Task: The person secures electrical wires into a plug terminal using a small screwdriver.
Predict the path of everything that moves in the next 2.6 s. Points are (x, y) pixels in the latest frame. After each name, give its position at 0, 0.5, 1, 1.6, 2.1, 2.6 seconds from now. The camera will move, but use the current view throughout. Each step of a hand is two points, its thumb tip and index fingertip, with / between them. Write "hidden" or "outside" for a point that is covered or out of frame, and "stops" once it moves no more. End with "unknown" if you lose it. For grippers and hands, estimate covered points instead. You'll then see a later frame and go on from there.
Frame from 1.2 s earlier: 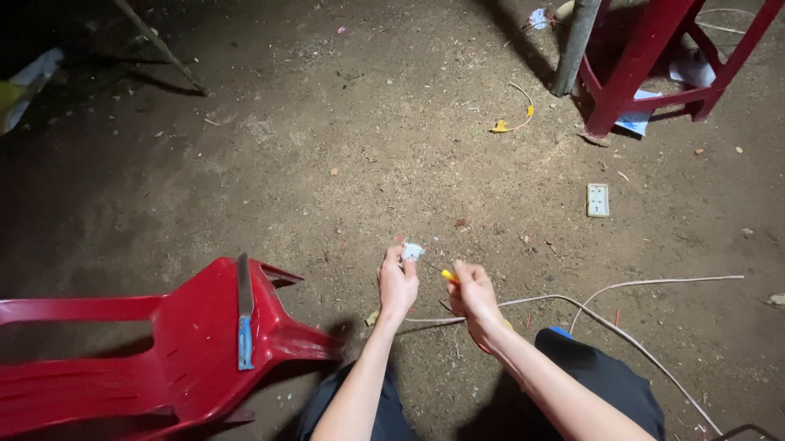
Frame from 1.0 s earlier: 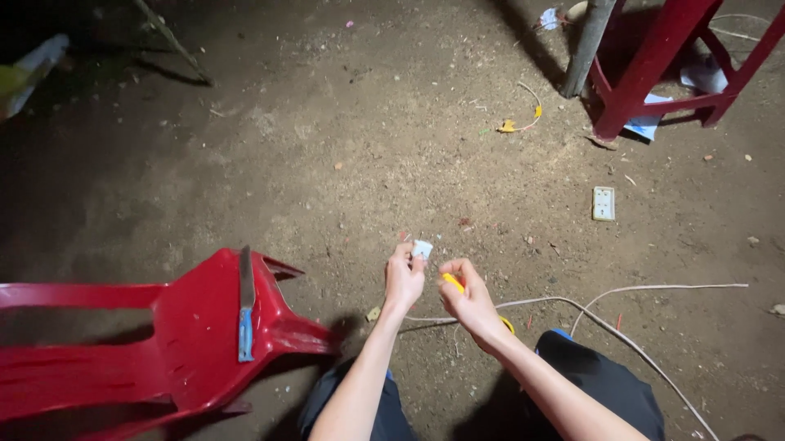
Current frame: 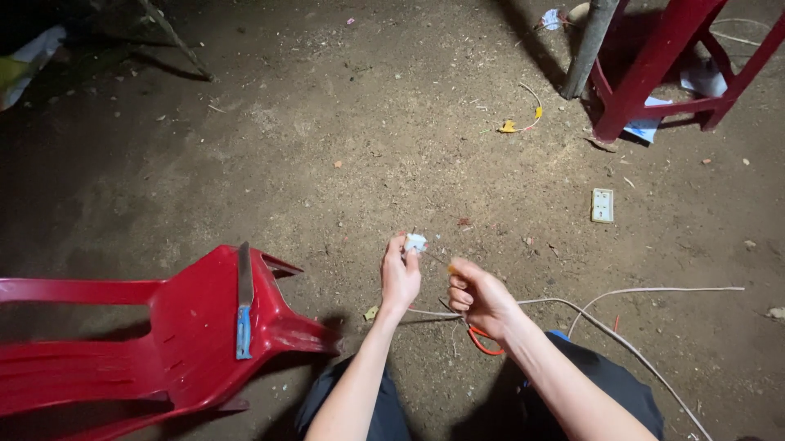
white electrical plug with cord: (416, 243) (414, 240) (417, 243) (424, 244) (450, 247) (460, 250)
small yellow-handled screwdriver: (451, 269) (448, 273) (448, 275) (469, 259) (473, 249) (478, 253)
left hand: (411, 252)/(410, 242) (411, 250)/(408, 238) (414, 250)/(415, 241) (422, 245)/(424, 240) (443, 259)/(448, 246) (454, 262)/(458, 249)
right hand: (454, 260)/(456, 263) (447, 270)/(449, 285) (451, 270)/(442, 278) (450, 264)/(451, 259) (457, 254)/(459, 254) (467, 258)/(469, 256)

